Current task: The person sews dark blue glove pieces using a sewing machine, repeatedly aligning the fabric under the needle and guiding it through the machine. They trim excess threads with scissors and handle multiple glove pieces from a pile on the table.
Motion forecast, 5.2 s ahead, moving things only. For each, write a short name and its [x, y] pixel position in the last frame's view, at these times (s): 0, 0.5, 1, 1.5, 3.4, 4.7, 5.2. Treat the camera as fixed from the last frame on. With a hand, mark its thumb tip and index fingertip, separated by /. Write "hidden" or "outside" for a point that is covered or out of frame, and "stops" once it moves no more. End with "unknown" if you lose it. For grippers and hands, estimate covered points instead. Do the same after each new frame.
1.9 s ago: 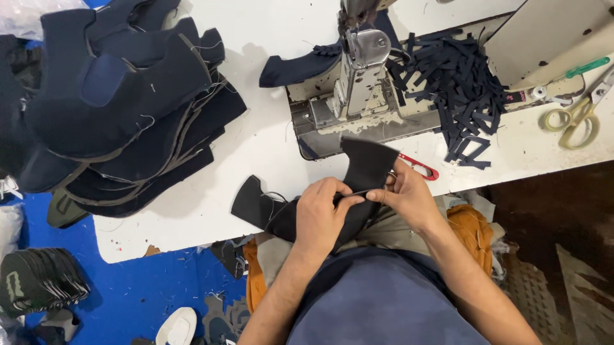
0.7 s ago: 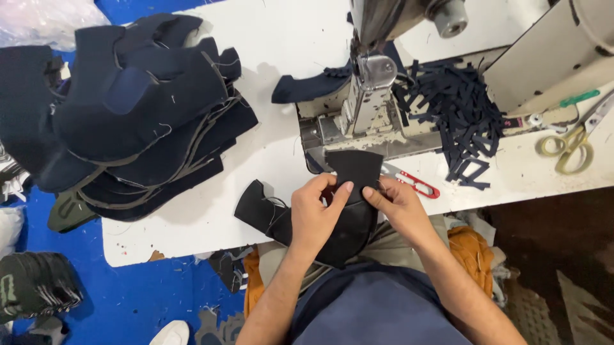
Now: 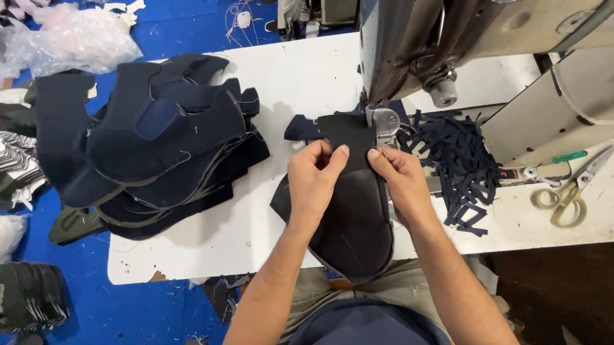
dark glove piece with black lining: [350, 203] [351, 193] [354, 180] [350, 166] [345, 167] [312, 151] [329, 134]
red thread snips: [418, 222] [418, 222] [418, 222] [418, 222] [433, 95] [416, 205] [416, 205]
left hand: [344, 148]/[331, 168] [349, 164]/[333, 162] [351, 139]/[339, 136] [346, 107]/[336, 107] [322, 60]/[334, 38] [320, 192]/[298, 176] [307, 167]/[289, 137]
right hand: [374, 154]/[374, 173] [371, 165]/[369, 176] [379, 153]/[369, 158] [402, 174]/[397, 166] [429, 120]/[433, 120] unknown

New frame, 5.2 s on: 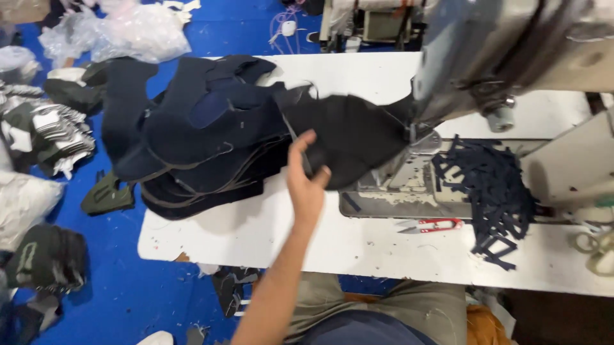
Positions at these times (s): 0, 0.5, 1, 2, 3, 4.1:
dark glove piece with black lining: [350, 137] [346, 116] stops
navy V-shaped glove piece with blue patch: [201, 125] [201, 125] [188, 131] [414, 194] [416, 164] [416, 164]
left hand: [326, 166]/[313, 135] [315, 113]/[315, 86] [176, 140]/[150, 132] [379, 150]/[380, 145] [349, 206]/[347, 200] [381, 226]/[380, 218]

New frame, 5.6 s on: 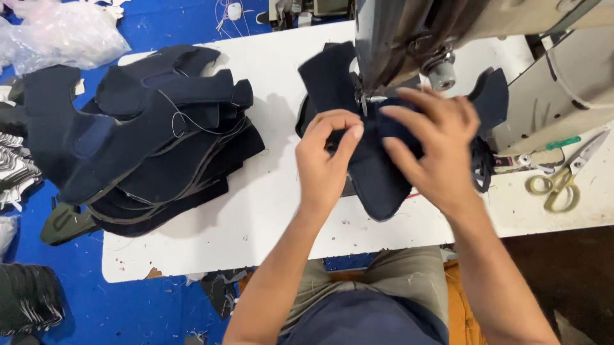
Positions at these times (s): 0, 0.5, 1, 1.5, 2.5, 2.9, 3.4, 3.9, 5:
navy V-shaped glove piece with blue patch: [384, 149] [377, 151] [373, 155] [369, 154] [386, 153] [393, 154] stops
red thread snips: [413, 189] [413, 189] [413, 189] [413, 189] [413, 189] [413, 189] [472, 172] [528, 157] [410, 100]
left hand: [358, 135]/[355, 132] [363, 135]/[361, 130] [364, 130]/[360, 126] [359, 126]/[336, 117] [352, 116]/[330, 106] [360, 117]/[340, 106] [326, 134]/[343, 130] [325, 88]/[338, 89] [360, 44]/[360, 41]
right hand: [399, 142]/[401, 116] [381, 154]/[381, 132] [377, 159]/[383, 137] [378, 154]/[376, 129] [446, 132]/[448, 102] [595, 137]/[606, 126] [411, 215]/[404, 202] [522, 161]/[504, 153] [435, 101]/[436, 93]

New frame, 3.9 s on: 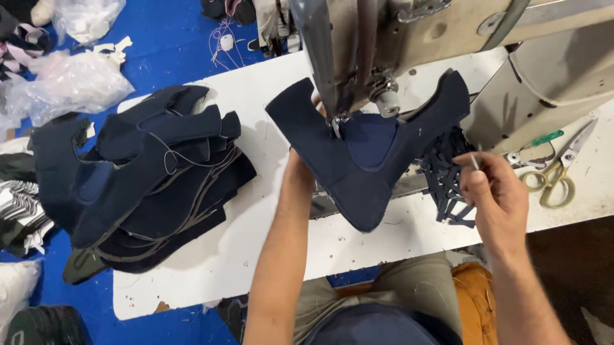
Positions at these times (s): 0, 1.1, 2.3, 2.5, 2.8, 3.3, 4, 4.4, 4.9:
red thread snips: [475, 165] [373, 117] [387, 209] stops
left hand: [298, 112]/[311, 111] [322, 70]/[323, 67] [261, 231]/[250, 220] [332, 241]/[321, 225] [334, 246]/[326, 229] [335, 246]/[330, 234] [350, 236]/[350, 233] [342, 242]/[341, 238] [349, 240]/[346, 232]
right hand: [478, 166]/[465, 160] [394, 116]/[394, 109] [397, 195]/[399, 185] [403, 171]/[400, 153] [408, 173]/[400, 150] [410, 175]/[403, 157] [366, 243]/[367, 238] [362, 237]/[361, 240] [367, 236]/[367, 235]

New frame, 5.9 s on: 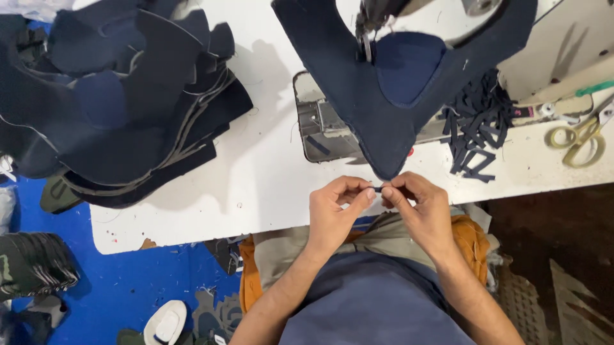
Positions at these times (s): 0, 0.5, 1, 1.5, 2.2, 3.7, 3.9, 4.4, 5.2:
navy V-shaped glove piece with blue patch: [398, 103] [388, 102] [379, 103] [374, 107] [401, 98] [400, 103] [400, 103] [400, 103] [377, 98]
small dark fabric strip: [377, 190] [369, 86] [367, 73] [368, 71] hidden hidden hidden hidden hidden
small dark fabric strip: hidden hidden hidden hidden hidden [374, 180] [379, 181] [336, 171] [364, 76]
left hand: [370, 192]/[367, 188] [354, 96]/[348, 91] [357, 78]/[353, 78] [357, 76]/[334, 67] [358, 62]/[335, 47] [372, 191]/[373, 185] [374, 193]/[377, 183] [339, 178]/[342, 172] [355, 80]/[354, 80]
right hand: [385, 190]/[388, 191] [403, 107]/[404, 84] [378, 108]/[386, 84] [382, 105]/[380, 71] outside [385, 186]/[378, 183] [388, 186]/[383, 182] [428, 165]/[425, 159] [382, 105]/[378, 81]

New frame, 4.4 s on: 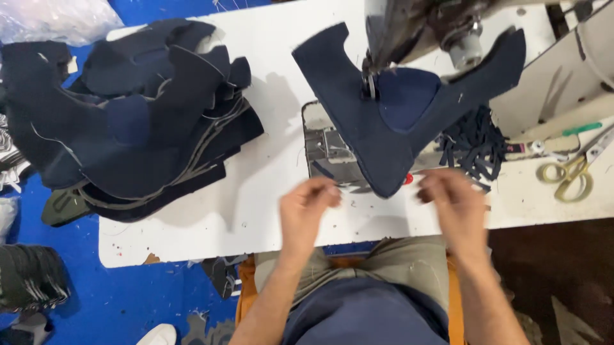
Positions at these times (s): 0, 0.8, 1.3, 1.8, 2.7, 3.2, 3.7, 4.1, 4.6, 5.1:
navy V-shaped glove piece with blue patch: [396, 129] [378, 123] [374, 127] [396, 116] [394, 125] [394, 125] [394, 125] [394, 125] [379, 118] [376, 117]
small dark fabric strip: [340, 187] [366, 104] [366, 102] hidden hidden hidden hidden hidden hidden hidden
small dark fabric strip: hidden hidden hidden hidden hidden [374, 203] [374, 195] [372, 206] [366, 111] [366, 109]
left hand: [342, 194]/[345, 189] [359, 108]/[358, 107] [356, 103]/[341, 94] [359, 96]/[341, 84] [331, 205]/[321, 191] [367, 203]/[367, 200] [371, 211]/[374, 200] [368, 209]/[367, 203] [351, 115]/[348, 112] [357, 113]/[355, 112]
right hand: [423, 184]/[420, 178] [381, 129]/[378, 108] [386, 123]/[376, 102] unknown

